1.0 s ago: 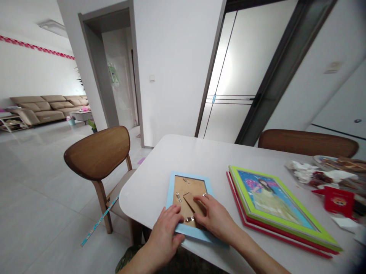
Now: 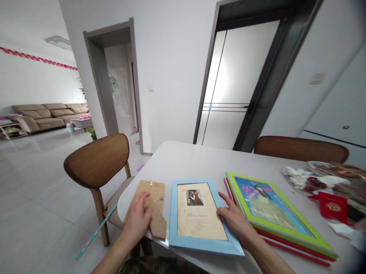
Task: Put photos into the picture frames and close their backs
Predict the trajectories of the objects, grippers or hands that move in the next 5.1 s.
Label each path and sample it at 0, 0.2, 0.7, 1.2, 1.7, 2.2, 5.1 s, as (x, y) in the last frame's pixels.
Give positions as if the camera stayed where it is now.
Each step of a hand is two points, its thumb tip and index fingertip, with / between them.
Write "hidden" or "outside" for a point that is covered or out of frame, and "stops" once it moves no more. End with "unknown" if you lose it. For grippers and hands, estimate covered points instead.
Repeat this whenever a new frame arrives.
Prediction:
pink photo with cream printed back: (198, 210) (196, 204) (165, 205) (166, 208) (184, 188) (200, 216) (200, 204)
left hand: (151, 210)/(152, 196) (203, 237)/(202, 208) (150, 214)/(151, 203) (166, 237)/(171, 213) (177, 203)/(175, 188) (181, 231)/(186, 214) (141, 234)/(145, 218)
right hand: (218, 207)/(218, 193) (213, 204)/(217, 187) (218, 215)/(216, 201) (185, 206)/(184, 193) (200, 199)/(201, 188) (211, 208)/(212, 195) (199, 238)/(192, 227)

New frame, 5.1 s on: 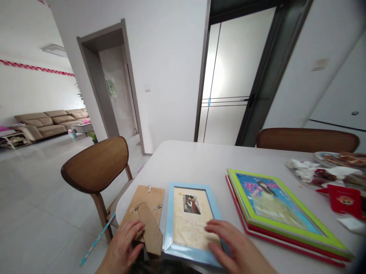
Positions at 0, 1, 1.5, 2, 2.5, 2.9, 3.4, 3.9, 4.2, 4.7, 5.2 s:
light blue picture frame: (193, 219) (196, 215) (197, 213) (198, 212) (191, 212) (188, 213) (189, 214) (188, 214) (187, 212) (187, 212) (186, 215)
brown backing board with stand: (144, 213) (200, 213) (207, 213) (200, 211) (190, 211) stops
left hand: (140, 241)/(143, 224) (186, 238)/(186, 229) unknown
right hand: (199, 243)/(192, 231) (219, 244)/(208, 222) (216, 243)/(214, 232) (210, 235)/(210, 223) (209, 208)/(203, 203) (208, 209)/(202, 209) (206, 207)/(202, 209) (203, 218)/(198, 213) (192, 235)/(188, 239) (179, 210)/(176, 211) (173, 208)/(171, 211)

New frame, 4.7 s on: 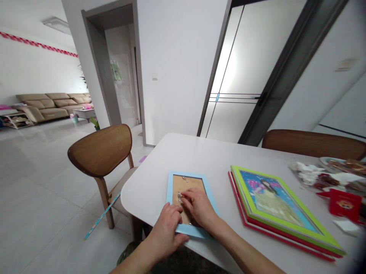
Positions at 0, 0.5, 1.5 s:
light blue picture frame: (190, 202) (190, 204) (201, 186)
brown backing board with stand: (190, 200) (190, 200) (197, 181)
left hand: (187, 240)/(185, 227) (186, 244)/(184, 226) (207, 221)/(199, 218)
right hand: (183, 199)/(180, 199) (176, 197)/(174, 199) (208, 197)/(198, 197)

